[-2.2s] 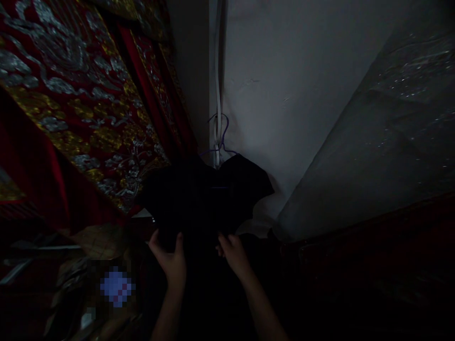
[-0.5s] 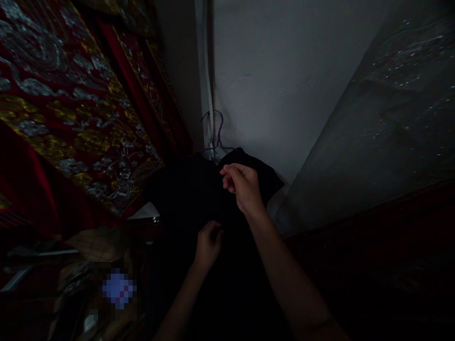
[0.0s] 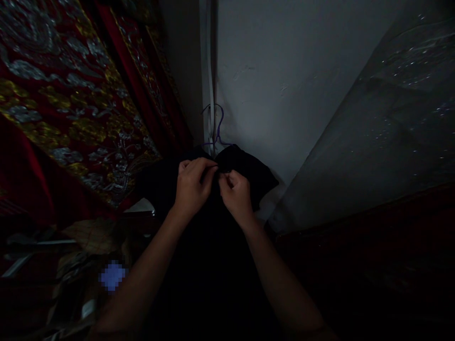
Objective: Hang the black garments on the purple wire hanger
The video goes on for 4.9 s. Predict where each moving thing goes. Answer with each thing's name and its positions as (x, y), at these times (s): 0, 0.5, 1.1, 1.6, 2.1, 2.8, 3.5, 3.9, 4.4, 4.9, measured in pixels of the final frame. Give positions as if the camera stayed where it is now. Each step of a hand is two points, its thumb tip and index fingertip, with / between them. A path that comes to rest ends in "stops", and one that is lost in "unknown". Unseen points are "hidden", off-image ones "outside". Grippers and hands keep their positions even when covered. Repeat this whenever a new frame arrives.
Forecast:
black short-sleeved garment: (212, 223) (200, 224) (199, 229) (205, 273) (227, 256) (224, 246) (220, 238) (223, 245) (229, 230) (223, 223)
purple wire hanger: (215, 146) (215, 146) (215, 146) (215, 146) (215, 146) (215, 146) (227, 151) (223, 154) (214, 149) (217, 148)
left hand: (215, 169)/(216, 169) (152, 202)/(153, 205) (152, 221)/(159, 219) (204, 221)/(207, 222) (209, 243)/(212, 244) (198, 238)/(199, 238) (172, 184)/(170, 190) (180, 166)/(188, 161) (178, 152)/(182, 157) (172, 165)/(172, 167)
right hand: (219, 175)/(220, 184) (214, 225)/(216, 234) (216, 221)/(215, 224) (199, 231)/(198, 215) (239, 191)/(241, 193) unknown

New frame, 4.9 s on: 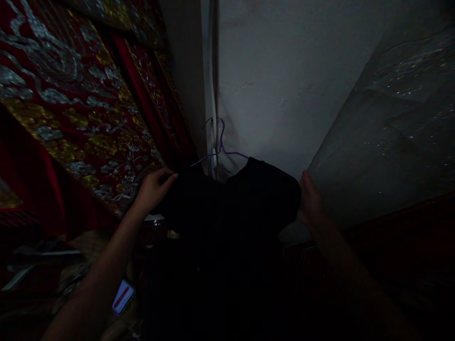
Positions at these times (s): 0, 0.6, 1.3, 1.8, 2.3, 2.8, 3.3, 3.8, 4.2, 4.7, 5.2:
black short-sleeved garment: (227, 232) (209, 259) (201, 240) (216, 226) (221, 222) (220, 224) (217, 216) (218, 226) (213, 226) (208, 223) (217, 244)
purple wire hanger: (220, 157) (195, 190) (179, 166) (211, 154) stops
left hand: (177, 173)/(177, 175) (204, 186)/(209, 181) (156, 177)/(143, 163) (213, 230)/(216, 223) (220, 248)/(213, 235) (221, 250)/(220, 250) (236, 239)/(232, 243) (217, 174)/(220, 171) (215, 172)/(217, 173) unknown
right hand: (287, 168)/(271, 175) (243, 316)/(220, 285) (250, 168)/(248, 174) (275, 173)/(268, 174) (218, 243)/(223, 251) (218, 243)/(223, 256) (228, 163)/(225, 171) (223, 171)/(224, 181) (218, 169)/(218, 178) (220, 198)/(222, 208) (223, 227)/(226, 237)

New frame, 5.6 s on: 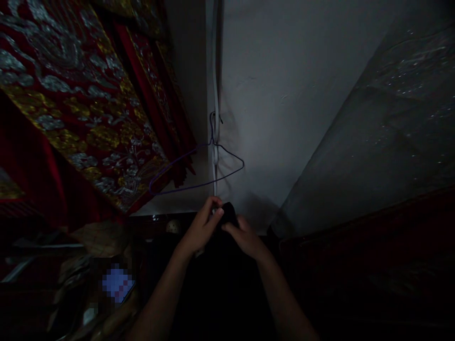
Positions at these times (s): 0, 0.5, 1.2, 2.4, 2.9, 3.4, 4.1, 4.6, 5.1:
black short-sleeved garment: (220, 265) (208, 245) (213, 227) (218, 222) (221, 216) (202, 245) (218, 215) (219, 226) (209, 230)
purple wire hanger: (208, 159) (208, 159) (215, 152) (209, 147) (200, 140) (181, 215) (221, 149) stops
left hand: (224, 213)/(227, 210) (187, 219)/(189, 222) (179, 164)/(187, 161) (176, 154)/(173, 154) (176, 153)/(180, 151) (212, 188)/(207, 190) (176, 196)/(179, 196) (193, 224)/(186, 219) (181, 234)/(171, 229)
right hand: (222, 223)/(219, 222) (230, 175)/(230, 180) (250, 171)/(249, 163) (266, 170)/(250, 176) (274, 143)/(260, 148) (227, 186)/(226, 173) (282, 161)/(281, 168) (252, 212)/(251, 215) (215, 241)/(217, 254)

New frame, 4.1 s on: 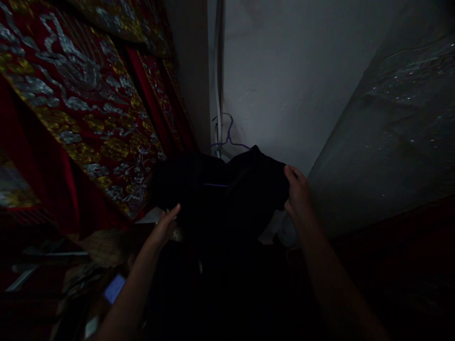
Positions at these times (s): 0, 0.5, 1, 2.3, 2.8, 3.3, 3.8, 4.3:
black short-sleeved garment: (222, 223) (223, 233) (214, 237) (218, 228) (220, 242) (207, 232) (218, 224) (219, 249)
left hand: (181, 203)/(184, 203) (197, 231)/(190, 226) (185, 242)/(176, 237) (216, 247)/(219, 248) (220, 185)/(224, 180) (153, 184)/(156, 188) (175, 180)/(178, 180) (189, 219)/(192, 221)
right hand: (285, 167)/(284, 174) (256, 220)/(256, 223) (220, 250)/(221, 263) (228, 186)/(230, 196) (223, 182)/(223, 193) (215, 221)/(218, 231) (229, 237)/(234, 247) (221, 240)/(224, 243)

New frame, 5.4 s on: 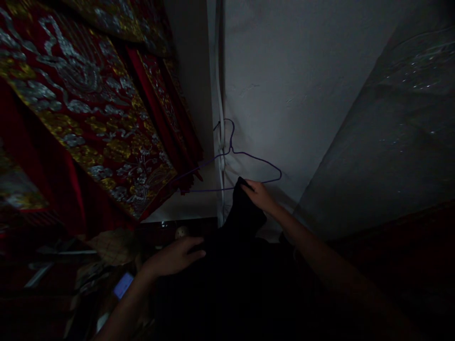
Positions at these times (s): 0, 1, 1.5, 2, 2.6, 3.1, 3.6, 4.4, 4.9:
black short-sleeved garment: (227, 260) (221, 249) (239, 234) (232, 232) (237, 234) (211, 264) (221, 258) (227, 226) (221, 222)
purple wire hanger: (229, 164) (238, 166) (227, 163) (225, 160) (231, 151) (199, 204) (189, 191) (219, 157) (219, 157)
left hand: (202, 253)/(203, 248) (190, 180)/(197, 171) (185, 169)/(185, 165) (189, 169)/(194, 166) (204, 175)/(209, 169) (211, 207)/(218, 203) (186, 189)/(185, 183) (220, 234)/(221, 232) (224, 246)/(224, 240)
right hand: (240, 185)/(241, 191) (249, 197)/(246, 201) (285, 179)/(283, 184) unknown

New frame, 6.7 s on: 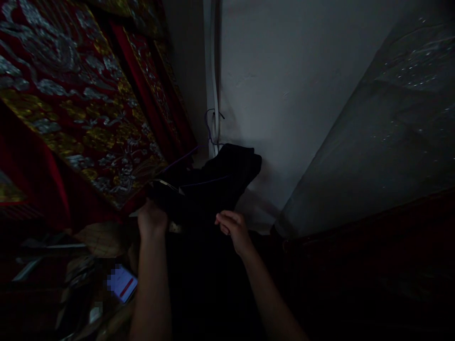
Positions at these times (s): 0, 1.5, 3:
black short-sleeved garment: (205, 223) (216, 235) (221, 213)
left hand: (153, 191)/(162, 196) (168, 194)/(171, 194) (184, 155)/(184, 150)
right hand: (217, 215)/(217, 225) (241, 177)/(248, 185) (300, 138)/(273, 148)

